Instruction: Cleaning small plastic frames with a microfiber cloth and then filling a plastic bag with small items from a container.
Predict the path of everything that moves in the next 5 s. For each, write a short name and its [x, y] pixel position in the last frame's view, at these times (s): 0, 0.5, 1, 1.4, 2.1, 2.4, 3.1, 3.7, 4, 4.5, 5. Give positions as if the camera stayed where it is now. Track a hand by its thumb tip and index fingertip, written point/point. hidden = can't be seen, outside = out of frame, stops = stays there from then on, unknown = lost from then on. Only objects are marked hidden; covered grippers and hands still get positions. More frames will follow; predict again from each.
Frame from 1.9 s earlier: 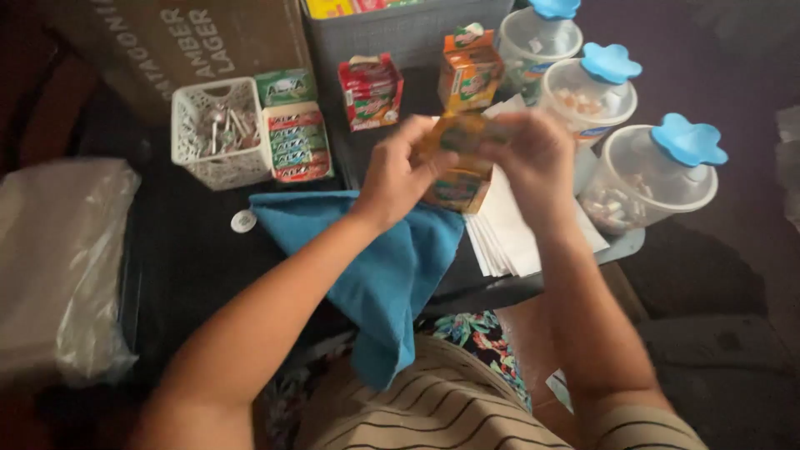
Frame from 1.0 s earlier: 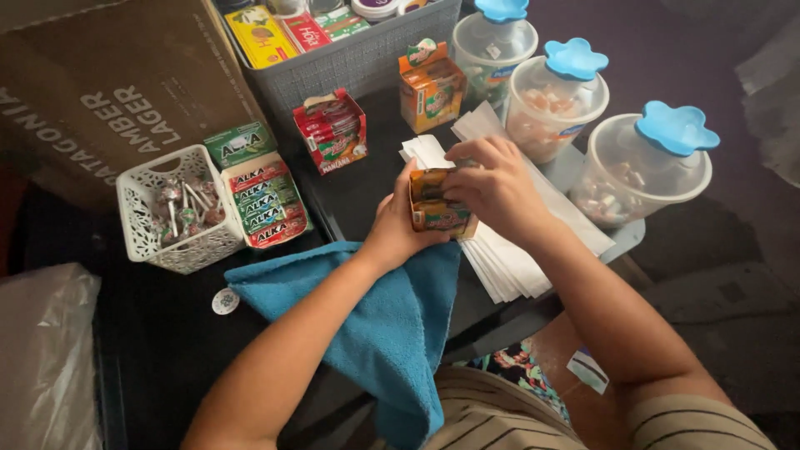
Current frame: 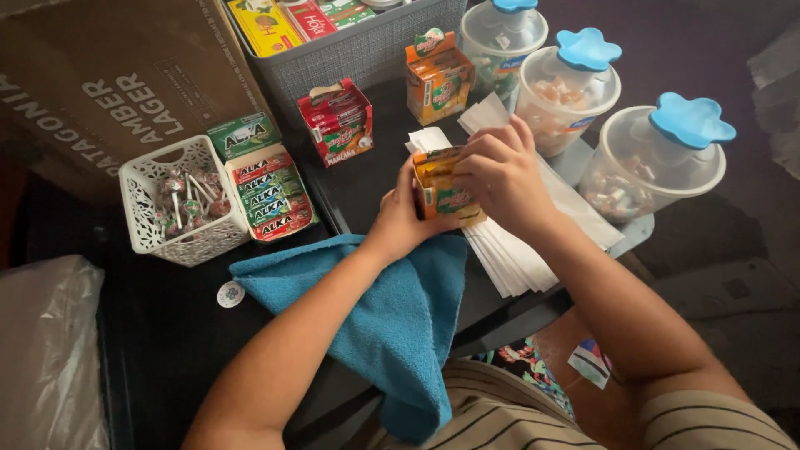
yellow cardboard sachet box: [448, 190] [405, 145] [346, 184] [341, 193] [330, 209] [321, 199] [359, 194] [338, 224] [335, 225] [342, 206] [320, 185]
left hand: [461, 223]/[414, 147] [420, 167]/[331, 125] [357, 228]/[277, 165] [305, 224]/[291, 194] [248, 231]/[309, 204] [252, 232]/[281, 180] [353, 244]/[317, 197] [342, 225]/[312, 247] [333, 227]/[303, 248] [316, 220]/[304, 201] [356, 236]/[304, 210]
right hand: [446, 179]/[459, 171] [464, 134]/[465, 125] [368, 155]/[350, 179] [358, 173]/[361, 133] [334, 268]/[340, 151] [357, 188]/[347, 154] [402, 152]/[337, 176] [378, 170]/[330, 194] [372, 169]/[327, 190] [382, 160]/[322, 180] [362, 187]/[353, 157]

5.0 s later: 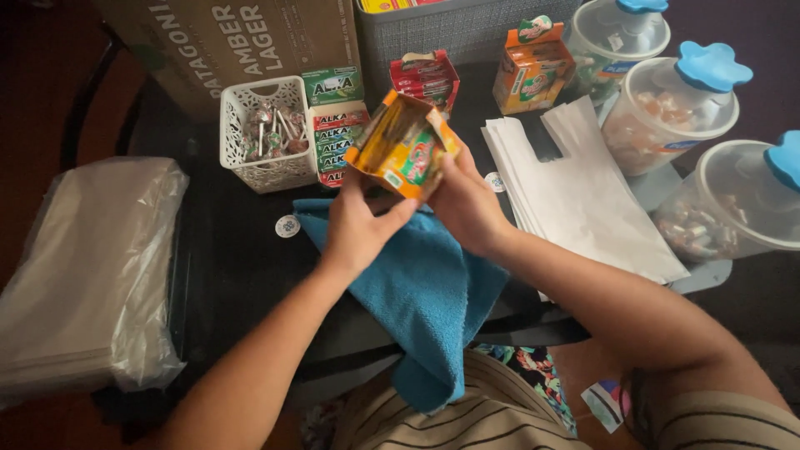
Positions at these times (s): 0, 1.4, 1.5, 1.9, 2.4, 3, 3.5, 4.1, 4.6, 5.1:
yellow cardboard sachet box: [402, 148] [488, 89] [479, 89] [479, 100] [491, 111] stops
orange cardboard sachet box: [532, 71] [532, 71] [532, 71] [532, 71] [533, 83] [523, 100] [533, 114] [553, 143] [567, 244] [553, 249]
blue microfiber cloth: [422, 288] [422, 288] [422, 288] [422, 288] [422, 288] [422, 288] [422, 288] [368, 308] [312, 305] [312, 305]
left hand: [423, 204]/[380, 168] [442, 275]/[445, 238] [442, 273]/[446, 239] [443, 275]/[446, 239] [435, 276]/[440, 240] [438, 271]/[442, 238] [438, 265]/[445, 235] [348, 280]/[350, 281] [527, 302]/[467, 186] [544, 271]/[485, 196]
right hand: [441, 158]/[438, 129] [460, 111]/[520, 95] [456, 113]/[513, 91] [434, 129]/[461, 101] [544, 98]/[544, 84] [549, 85]/[553, 89] unknown

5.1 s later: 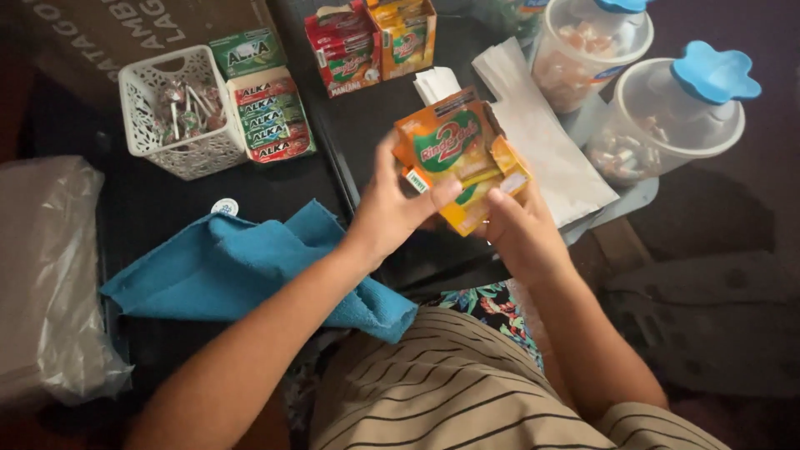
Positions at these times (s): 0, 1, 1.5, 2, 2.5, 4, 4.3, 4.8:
orange cardboard sachet box: [460, 160] [462, 175] [455, 180] [462, 175] [452, 182] [455, 177] stops
yellow-orange drink sachet: hidden [374, 126] [353, 132] [353, 132] [353, 132] [353, 132] hidden hidden
yellow-orange drink sachet: hidden hidden [434, 161] [402, 127] [402, 127] [402, 127] hidden hidden
yellow-orange drink sachet: hidden hidden hidden hidden [446, 183] [354, 113] stops
yellow-orange drink sachet: hidden hidden hidden hidden hidden [447, 176] [419, 141] [404, 102]
left hand: [468, 192]/[410, 132] [407, 136]/[403, 145] [418, 149]/[411, 154] [363, 114]/[356, 96] [441, 190]/[427, 181] [439, 183]/[422, 175] [409, 134]/[400, 145] [398, 128]/[394, 134]

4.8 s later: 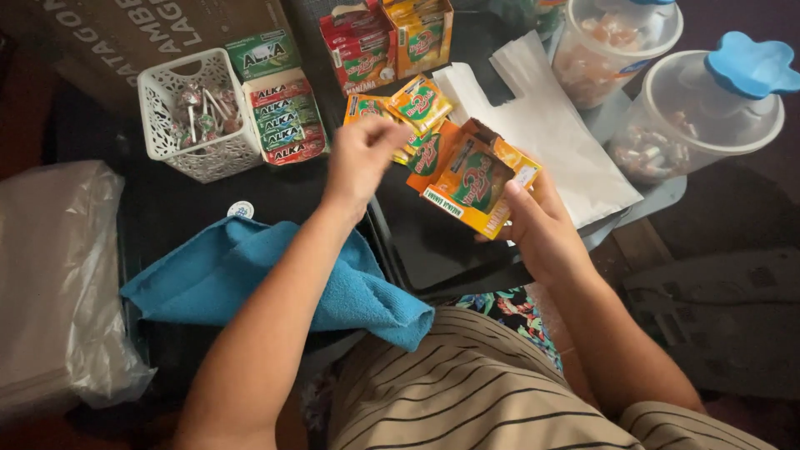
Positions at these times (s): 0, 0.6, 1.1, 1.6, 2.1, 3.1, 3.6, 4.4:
orange cardboard sachet box: [479, 179] [478, 171] [475, 177] [475, 176] [479, 173] [488, 166] [487, 107] [324, 108]
blue microfiber cloth: [269, 275] [269, 275] [269, 275] [269, 275] [269, 275] [269, 275] [269, 275] [442, 272]
yellow-orange drink sachet: hidden [446, 149] [375, 119] [387, 124] [387, 124] hidden hidden hidden
yellow-orange drink sachet: hidden hidden hidden [458, 161] [386, 97] [371, 95] [371, 95] hidden
yellow-orange drink sachet: hidden hidden hidden hidden [477, 171] [403, 116] stops
left hand: [415, 129]/[411, 134] [431, 143]/[425, 150] [419, 137]/[414, 139] [443, 163]/[430, 166] [379, 130]/[344, 114] [377, 119]/[362, 113] [501, 199]/[449, 103] [336, 160]/[250, 71]
right hand: [513, 186]/[511, 149] [512, 185]/[516, 145] [509, 187]/[516, 148] [505, 189]/[515, 148] [511, 188]/[523, 144] [528, 182]/[530, 149] [478, 189]/[550, 133] [588, 212]/[535, 242]

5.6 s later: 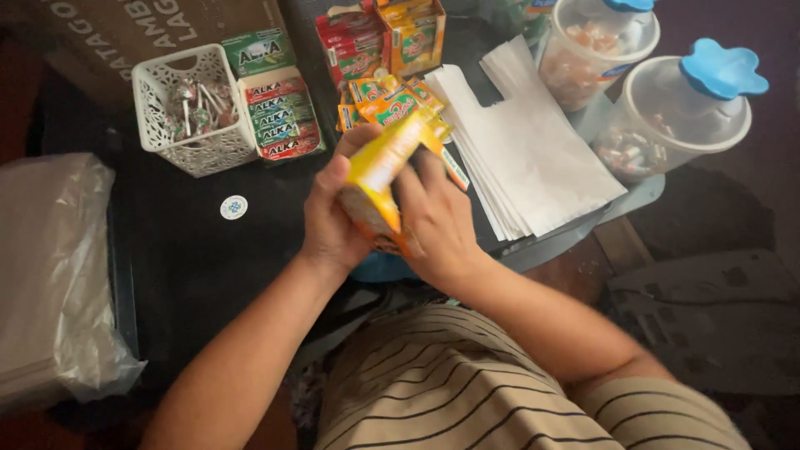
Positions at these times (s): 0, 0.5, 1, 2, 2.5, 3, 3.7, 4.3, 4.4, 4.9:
orange cardboard sachet box: [398, 175] [362, 160] [356, 159] [579, 181] [530, 155] [536, 43] [436, 133] [457, 152] [450, 153] [450, 153]
blue microfiber cloth: [381, 265] [360, 256] [362, 260] [406, 204] [396, 186] [489, 183] [595, 221] [693, 212] [673, 213] [538, 258]
left hand: [335, 162]/[373, 132] [276, 137]/[338, 102] [287, 123]/[331, 101] [413, 179]/[397, 118] [619, 201]/[633, 85] [490, 78]/[433, 30] [408, 191]/[381, 125] [431, 192]/[417, 118] [390, 179]/[401, 114] [414, 148]/[392, 83]
right hand: [379, 199]/[387, 176] [364, 218]/[350, 174] [358, 228]/[344, 208] [397, 197]/[398, 171] [455, 182]/[454, 160] [592, 120]/[518, 72] [553, 184]/[541, 153] outside/[745, 136] [785, 162]/[726, 131] [569, 185]/[538, 186]

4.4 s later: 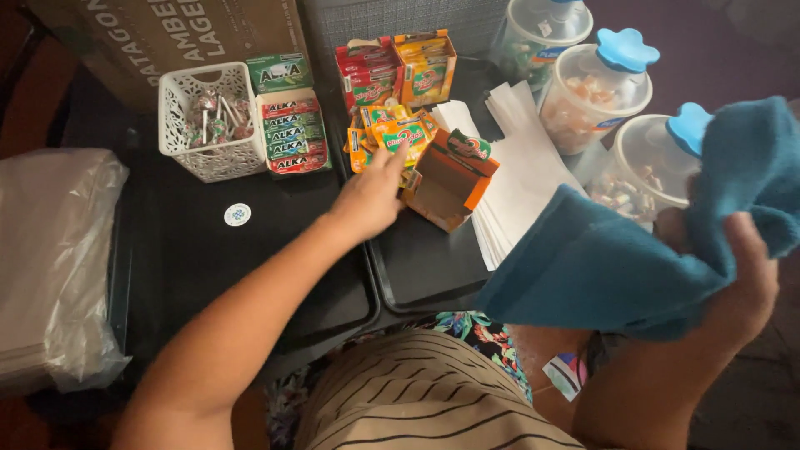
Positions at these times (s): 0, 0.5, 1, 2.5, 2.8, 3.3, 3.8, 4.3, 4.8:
blue microfiber cloth: [638, 256] [521, 288] [482, 265] [376, 230] [374, 278] [351, 297] [394, 283] [339, 295] [376, 280]
yellow-orange drink sachet: [402, 138] [409, 143] [333, 143] [338, 255] [324, 271] [301, 300] [317, 262] [301, 233] [310, 261]
left hand: [389, 200]/[405, 141] [415, 173]/[400, 111] [327, 138]/[321, 122] [306, 255]/[336, 213] [327, 234]/[325, 213] [240, 261]/[285, 194] [320, 252]/[260, 211] [294, 249]/[304, 239] [306, 249]/[305, 230]
right hand: [736, 220]/[691, 187] [554, 222]/[525, 220] [519, 201]/[496, 205] [355, 239]/[358, 170] [346, 307]/[317, 236] [322, 354]/[300, 260] [339, 277]/[343, 250] [303, 342]/[289, 247] [358, 290]/[360, 288]

